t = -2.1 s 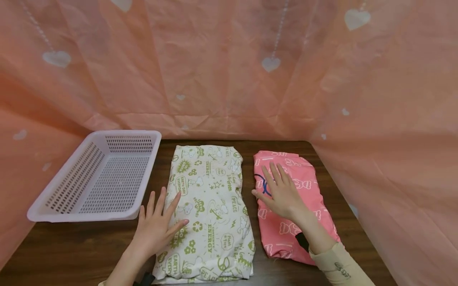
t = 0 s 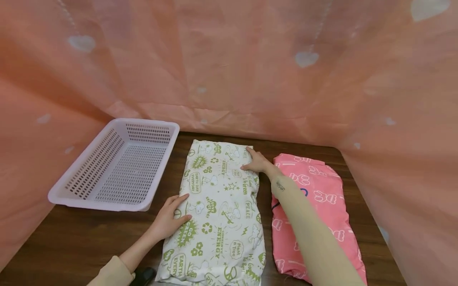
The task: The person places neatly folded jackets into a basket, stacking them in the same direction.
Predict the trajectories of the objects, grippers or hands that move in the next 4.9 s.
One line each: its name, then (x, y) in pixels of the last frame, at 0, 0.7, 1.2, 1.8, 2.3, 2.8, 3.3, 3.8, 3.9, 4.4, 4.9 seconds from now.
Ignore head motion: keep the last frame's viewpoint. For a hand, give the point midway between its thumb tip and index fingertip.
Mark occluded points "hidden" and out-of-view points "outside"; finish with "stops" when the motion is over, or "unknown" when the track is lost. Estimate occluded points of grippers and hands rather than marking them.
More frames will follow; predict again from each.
left hand: (194, 205) (195, 207) (194, 206) (194, 203) (194, 203) (194, 203) (193, 203) (192, 203) (192, 202) (191, 200) (187, 191)
right hand: (247, 156) (246, 157) (246, 162) (245, 162) (249, 158) (250, 157) (251, 153) (252, 152) (252, 152) (255, 149) (258, 137)

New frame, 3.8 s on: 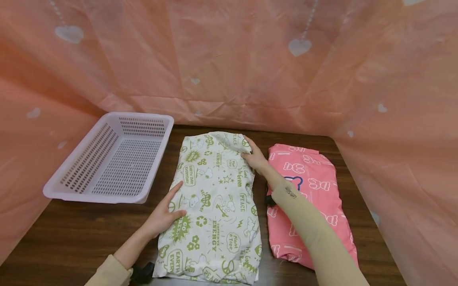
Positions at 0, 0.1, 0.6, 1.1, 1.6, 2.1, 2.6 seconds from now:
white folded jacket with green print: (213, 201) (212, 201) (213, 200) (210, 192) (204, 185) stops
left hand: (189, 195) (189, 194) (188, 192) (184, 183) (175, 178) (174, 176) (172, 175)
right hand: (247, 144) (247, 144) (249, 140) (253, 129) (250, 120) stops

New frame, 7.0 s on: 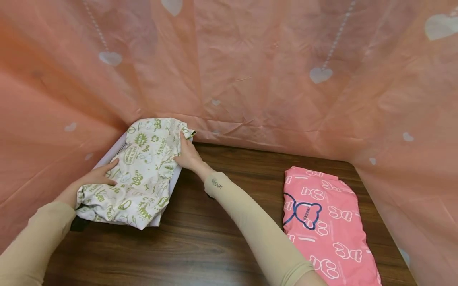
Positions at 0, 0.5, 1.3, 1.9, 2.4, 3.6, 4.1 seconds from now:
left hand: (122, 171) (121, 172) (132, 180) (134, 180) (148, 171) (234, 212) (266, 233)
right hand: (182, 142) (179, 145) (164, 172) (163, 170) (173, 167) (243, 175) (275, 180)

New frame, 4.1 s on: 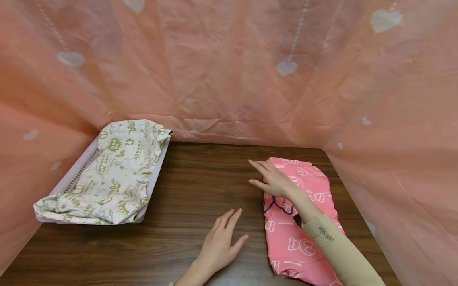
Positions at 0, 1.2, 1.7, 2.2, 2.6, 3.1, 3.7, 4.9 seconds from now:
left hand: (249, 222) (286, 246) (287, 241) (286, 238) (285, 239) (289, 238) (285, 237) (281, 236)
right hand: (254, 171) (313, 173) (317, 176) (317, 179) (315, 181) (313, 182) (312, 182) (309, 182)

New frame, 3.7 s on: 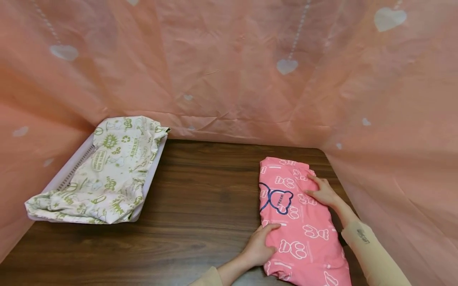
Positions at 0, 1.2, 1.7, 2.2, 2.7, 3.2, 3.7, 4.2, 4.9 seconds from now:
pink folded jacket with bear print: (299, 215) (296, 215) (292, 217) (287, 217) (283, 215) (281, 211) (277, 208) (269, 202) (244, 194)
left hand: (282, 239) (278, 237) (275, 233) (271, 229) (267, 225) (264, 220) (260, 217) (250, 210) (220, 199)
right hand: (310, 183) (308, 183) (308, 182) (306, 179) (306, 176) (305, 170) (303, 163) (297, 154) (275, 144)

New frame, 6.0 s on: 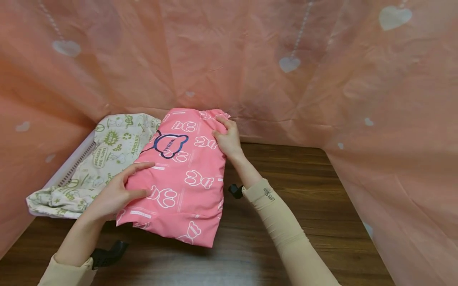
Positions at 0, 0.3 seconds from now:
pink folded jacket with bear print: (182, 172) (165, 170)
left hand: (158, 176) (143, 174)
right hand: (218, 124) (205, 123)

